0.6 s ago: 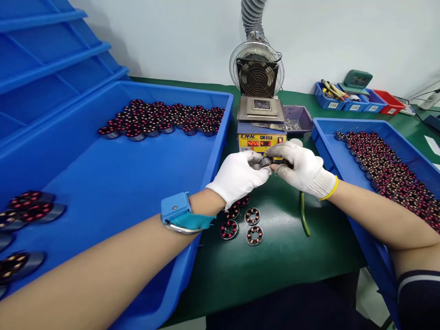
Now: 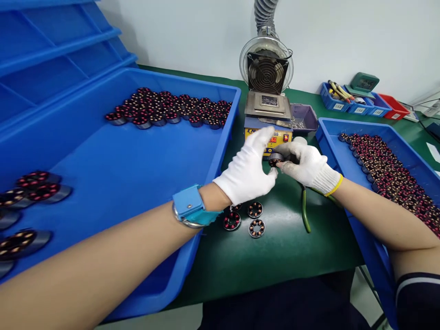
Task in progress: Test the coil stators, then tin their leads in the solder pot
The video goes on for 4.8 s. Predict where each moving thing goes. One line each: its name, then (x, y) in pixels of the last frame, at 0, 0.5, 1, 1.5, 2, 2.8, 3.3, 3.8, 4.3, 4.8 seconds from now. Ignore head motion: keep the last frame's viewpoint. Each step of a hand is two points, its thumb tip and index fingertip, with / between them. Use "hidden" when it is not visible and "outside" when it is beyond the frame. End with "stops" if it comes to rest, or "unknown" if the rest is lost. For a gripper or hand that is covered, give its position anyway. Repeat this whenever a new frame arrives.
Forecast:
copper-wound ring stator: (276, 159) (282, 148) (283, 147) (282, 146) (285, 141) (279, 78) (275, 92) (270, 85) (265, 132) (280, 95)
left hand: (275, 170)/(272, 133) (278, 170)/(276, 177) (286, 168)/(274, 168) (276, 153)/(266, 162) (277, 150)/(268, 160) (287, 172)/(272, 185) (288, 185)/(276, 193) (286, 160)/(281, 160) (264, 139)/(262, 140) (281, 170)/(276, 174)
right hand: (279, 165)/(271, 155) (282, 151)/(282, 144) (279, 147)/(283, 142) (279, 146)/(282, 142) (284, 144)/(285, 137) (278, 85)/(278, 76) (274, 98)/(274, 87) (269, 86)/(270, 83) (258, 128)/(260, 129) (278, 93)/(280, 95)

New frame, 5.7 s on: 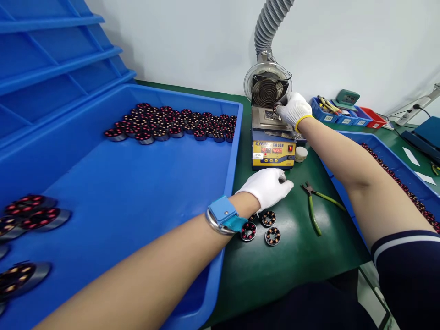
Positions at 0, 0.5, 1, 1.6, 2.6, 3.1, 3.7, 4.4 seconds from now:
copper-wound ring stator: (278, 109) (304, 101) (337, 147) hidden hidden hidden hidden hidden
copper-wound ring stator: (272, 237) (272, 237) (272, 237) (274, 235) (288, 168) (287, 180) (287, 183) (292, 160)
left hand: (292, 184)/(284, 190) (291, 185)/(283, 189) (293, 190)/(282, 193) (274, 232)/(277, 211) (286, 173)/(291, 161) (282, 188)/(279, 187) (284, 186)/(284, 190) (283, 182)/(278, 186)
right hand: (278, 107)/(280, 107) (303, 101)/(305, 104) (337, 152)/(341, 150) (295, 183)/(293, 175) (283, 179)/(280, 164) (288, 188)/(272, 168) (289, 188)/(275, 169) (291, 166)/(290, 151)

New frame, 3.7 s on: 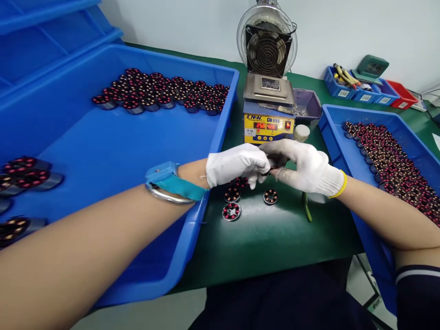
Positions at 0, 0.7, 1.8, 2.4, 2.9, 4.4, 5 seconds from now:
copper-wound ring stator: (271, 165) (282, 139) (282, 134) (278, 136) (281, 135) (268, 73) (260, 70)
left hand: (268, 168)/(268, 172) (270, 163)/(263, 167) (280, 147)/(267, 138) (282, 152)/(270, 154) (284, 133)/(270, 149) (290, 157)/(273, 171) (280, 136)/(273, 131)
right hand: (277, 170)/(261, 147) (282, 145)/(283, 128) (280, 132)/(280, 126) (277, 136)/(277, 126) (277, 139)/(279, 123) (270, 81)/(267, 72) (266, 73)/(263, 64)

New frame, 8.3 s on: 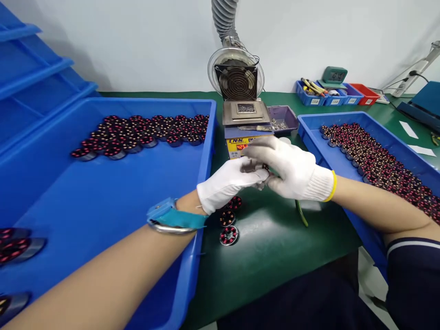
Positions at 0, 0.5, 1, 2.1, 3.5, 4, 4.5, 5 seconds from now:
copper-wound ring stator: (262, 172) (259, 160) (260, 162) (266, 154) (267, 154) (257, 99) (244, 99) (236, 103)
left hand: (271, 173)/(266, 171) (270, 167)/(257, 154) (273, 171)/(259, 154) (276, 175)/(263, 163) (257, 152)/(253, 170) (276, 173)/(263, 189) (279, 180)/(268, 193) (264, 155)/(259, 153)
right hand: (272, 176)/(247, 153) (265, 159)/(266, 168) (264, 149)/(271, 155) (264, 151)/(267, 144) (262, 157)/(260, 142) (260, 103)/(257, 88) (248, 102)/(241, 91) (238, 102)/(240, 92)

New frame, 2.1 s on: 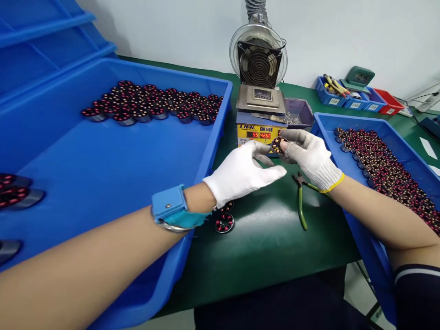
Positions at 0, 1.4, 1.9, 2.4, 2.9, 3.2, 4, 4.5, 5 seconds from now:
copper-wound ring stator: (278, 146) (278, 146) (278, 87) (264, 85) (258, 87) (255, 125) (274, 88) (275, 89) (287, 84)
left hand: (285, 170)/(272, 155) (269, 142)/(262, 161) (285, 168)/(268, 182) (287, 176)/(272, 188) (275, 147)/(269, 144) (260, 135)/(261, 136) (269, 189)/(248, 185) (265, 214)/(256, 190) (260, 199)/(256, 185)
right hand: (276, 143)/(279, 136) (273, 149)/(273, 133) (279, 92)/(278, 75) (266, 89)/(261, 76) (257, 86)/(261, 75) unknown

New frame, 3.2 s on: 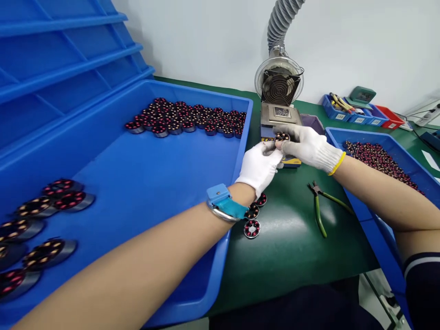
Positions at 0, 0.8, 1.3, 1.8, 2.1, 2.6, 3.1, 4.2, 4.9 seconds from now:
copper-wound ring stator: (282, 138) (292, 106) (293, 107) (305, 104) (297, 105) (296, 105) (349, 130) hidden hidden
red-wound ring stator: (261, 199) hidden hidden hidden (278, 197) (276, 199) (279, 195) (294, 161) (298, 177)
left hand: (286, 147)/(285, 148) (290, 196)/(269, 192) (288, 219)/(277, 196) (281, 204)/(275, 192) (283, 217)/(275, 197) (278, 224)/(276, 191) (280, 203)/(275, 195) (305, 173)/(293, 161) (299, 177)/(293, 176)

